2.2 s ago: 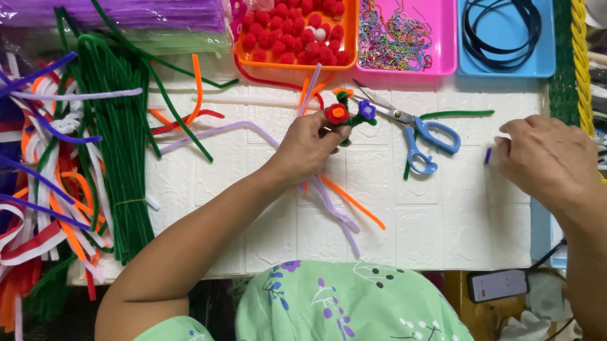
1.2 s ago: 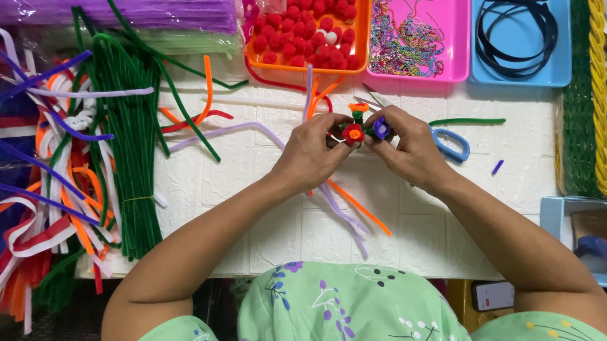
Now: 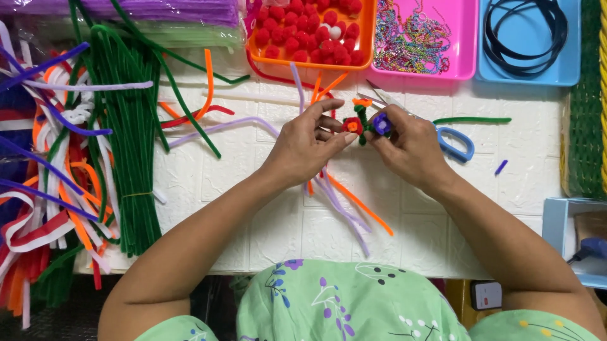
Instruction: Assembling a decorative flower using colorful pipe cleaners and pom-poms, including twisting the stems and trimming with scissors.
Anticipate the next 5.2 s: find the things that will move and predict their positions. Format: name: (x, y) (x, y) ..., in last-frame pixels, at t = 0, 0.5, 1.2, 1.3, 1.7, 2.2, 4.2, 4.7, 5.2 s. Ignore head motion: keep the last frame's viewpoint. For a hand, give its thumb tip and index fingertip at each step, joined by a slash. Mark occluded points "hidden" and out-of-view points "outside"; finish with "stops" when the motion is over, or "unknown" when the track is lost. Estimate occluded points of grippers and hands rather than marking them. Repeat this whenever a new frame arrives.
blue-handled scissors: (442, 137) (420, 127) (441, 132) (440, 135) (453, 157) stops
long red pipe cleaner: (308, 86) (326, 93) (293, 80) (290, 78) (278, 77) (280, 79) (309, 98) (307, 93) (271, 89)
orange pipe cleaner: (315, 95) (273, 112) (251, 140) (248, 144) (236, 159) (236, 154) (246, 157) stops
long orange pipe cleaner: (333, 181) (320, 174) (277, 175) (268, 173) (257, 164) (256, 165) (260, 182) stops
bent lavender pipe cleaner: (271, 130) (260, 125) (230, 120) (225, 117) (211, 117) (213, 117) (218, 179) stops
lavender pipe cleaner: (323, 182) (312, 183) (266, 190) (255, 197) (229, 202) (225, 200) (247, 189) stops
white pipe cleaner: (266, 99) (266, 99) (266, 99) (266, 99) (267, 100) (342, 84) (415, 112) stops
bent green pipe cleaner: (447, 120) (468, 121) (472, 124) (470, 125) (444, 183) stops
left hand: (348, 137)/(339, 104) (322, 158)/(309, 135) (272, 144)/(266, 142) (260, 139)/(258, 137) (246, 142)/(245, 133) (246, 142)/(245, 129) (321, 6)/outside (328, 114)/(285, 94) (314, 59)/(298, 59)
right hand: (368, 134)/(375, 126) (396, 122)/(395, 108) (438, 127)/(438, 111) (431, 121)/(433, 101) (308, 113)/(312, 101) (406, 106)/(399, 100) outside unknown

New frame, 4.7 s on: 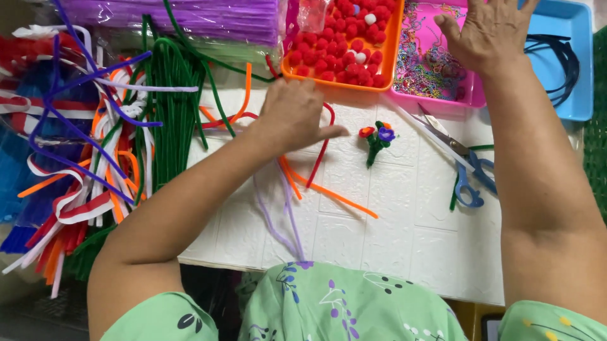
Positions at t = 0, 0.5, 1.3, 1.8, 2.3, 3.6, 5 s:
long red pipe cleaner: (331, 112) (303, 104) (339, 40) (345, 56) (360, 79) (304, 163) (344, 138)
orange pipe cleaner: (284, 163) (284, 163) (284, 163) (284, 163) hidden (258, 153) (304, 129)
long orange pipe cleaner: (296, 176) (296, 176) (296, 176) (296, 176) (268, 162) (299, 188) (299, 188)
bent lavender pipe cleaner: (255, 180) (255, 180) (255, 180) (255, 180) (245, 169) (255, 156) (255, 156)
lavender pipe cleaner: (285, 185) (285, 185) (285, 185) (285, 185) (253, 165) (257, 195) (246, 168)
left hand: (348, 132)/(311, 112) (341, 82)/(327, 82) (338, 50)/(328, 30) (317, 165)/(309, 149) (280, 186)/(281, 188) (266, 138)/(268, 134) (310, 127)/(306, 131)

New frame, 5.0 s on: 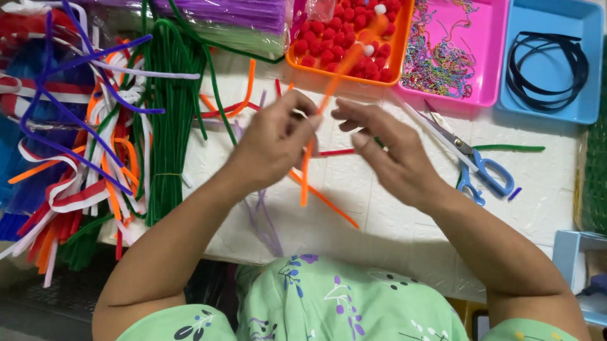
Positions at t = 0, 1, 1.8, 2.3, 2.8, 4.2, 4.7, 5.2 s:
pipe cleaner flower bouquet: hidden (394, 117) (401, 44) (397, 45) (389, 43) (376, 46) (376, 38) (384, 36)
orange pipe cleaner: (318, 116) (496, 93) (426, 78) (412, 71) (406, 74) (383, 67) (377, 61) (375, 68)
left hand: (317, 116)/(313, 120) (392, 132)/(386, 114) (390, 63)/(366, 36) (381, 63)/(375, 44) (376, 58)/(371, 49) (360, 58)/(360, 49) (358, 55)/(358, 47) (365, 61)/(370, 54)
right hand: (352, 137)/(338, 108) (491, 57)/(474, 55) (400, 55)/(395, 66) (396, 56)/(394, 68) (391, 65)/(394, 81) (383, 76)/(401, 91) (378, 74)/(374, 73) (397, 66)/(392, 62)

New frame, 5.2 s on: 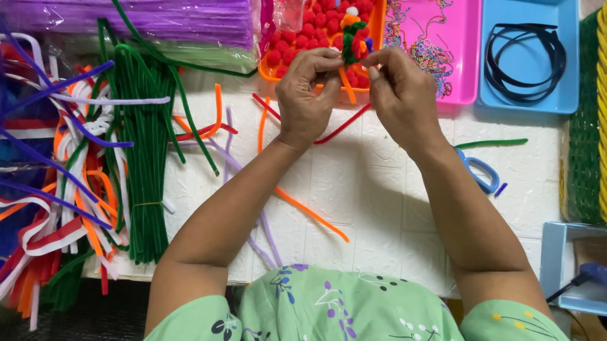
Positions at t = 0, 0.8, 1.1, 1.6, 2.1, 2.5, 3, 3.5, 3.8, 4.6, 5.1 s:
pipe cleaner flower bouquet: (355, 44) (359, 54) (357, 56) (347, 48) (347, 49) (358, 55) (355, 53) (351, 43) (356, 47) (350, 38) (374, 49)
orange pipe cleaner: (347, 81) (360, 82) (361, 81) (367, 78) (365, 80) (359, 77) (361, 75) (360, 67) (363, 73) (346, 62) (348, 62)
left hand: (338, 71)/(342, 64) (350, 76)/(343, 65) (351, 78)/(355, 70) (347, 73)/(345, 69) (345, 74)/(342, 70) (342, 78)/(353, 69) (345, 81)/(356, 69) (345, 77)/(351, 67) (350, 79)/(354, 63) (343, 68)/(352, 63) (354, 76)/(361, 63)
right hand: (371, 74)/(365, 70) (373, 80)/(370, 89) (373, 79)/(368, 85) (388, 67)/(387, 59) (377, 89)/(374, 79) (385, 77)/(397, 90) (380, 76)/(394, 92) (377, 67)/(380, 62) (355, 75)/(367, 70) (395, 56)/(390, 59) (382, 68)/(381, 78)

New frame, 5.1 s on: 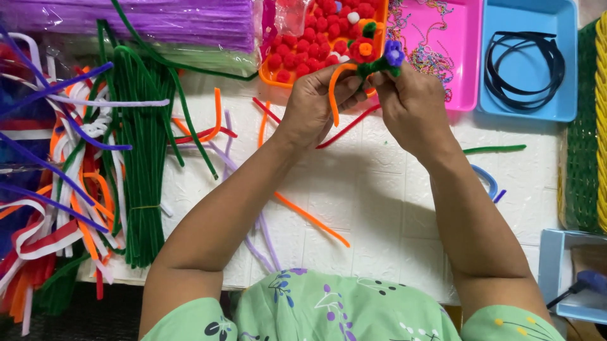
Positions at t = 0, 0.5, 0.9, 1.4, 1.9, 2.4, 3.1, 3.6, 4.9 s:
pipe cleaner flower bouquet: (376, 55) (375, 55) (373, 54) (364, 51) (366, 58) (363, 59) (351, 59) (353, 62) (352, 66)
orange pipe cleaner: (349, 67) (348, 67) (347, 70) (347, 79) (354, 97) (360, 86) (368, 81) (364, 85) (365, 88)
left hand: (356, 81)/(362, 69) (360, 84)/(362, 71) (358, 85)/(357, 80) (348, 74)/(346, 77) (352, 81)/(352, 81) (355, 78)/(348, 74) (353, 76)/(358, 82) (356, 82)/(356, 85) (358, 84)/(356, 88)
right hand: (383, 73)/(382, 84) (369, 77)/(372, 83) (370, 80)/(359, 80) (363, 79)/(361, 94) (361, 85)/(353, 99) (367, 83)/(370, 91) (369, 83)/(376, 65) (371, 83)/(373, 85) (368, 86)/(375, 90)

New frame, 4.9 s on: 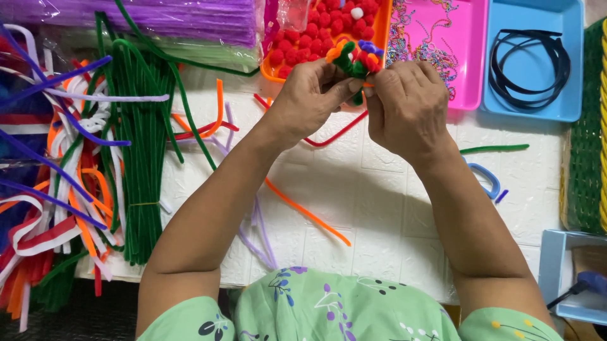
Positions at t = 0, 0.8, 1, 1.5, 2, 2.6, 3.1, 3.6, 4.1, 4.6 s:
pipe cleaner flower bouquet: (356, 63) (368, 85) (360, 77) (360, 64) (356, 73) (352, 82) (359, 70) (354, 70) (348, 59) (356, 68)
orange pipe cleaner: (368, 85) (386, 111) (371, 109) (361, 106) (353, 111) (353, 115) (361, 100) (356, 92) (350, 81) (351, 95)
left hand: (361, 81)/(359, 85) (356, 79)/(371, 71) (350, 75)/(367, 65) (353, 79)/(358, 72) (365, 93)/(363, 81) (363, 101)/(357, 90) (357, 88)/(357, 84) (349, 86)/(360, 83) (345, 77)/(354, 81) (354, 88)/(365, 93)
right hand: (372, 83)/(378, 87) (383, 99)/(375, 105) (370, 95)/(364, 93) (362, 96)/(364, 97) (357, 104)/(359, 106) (358, 113)/(366, 123) (366, 110)/(363, 106) (363, 99)/(369, 102) (367, 87)/(370, 83) (361, 98)/(364, 99)

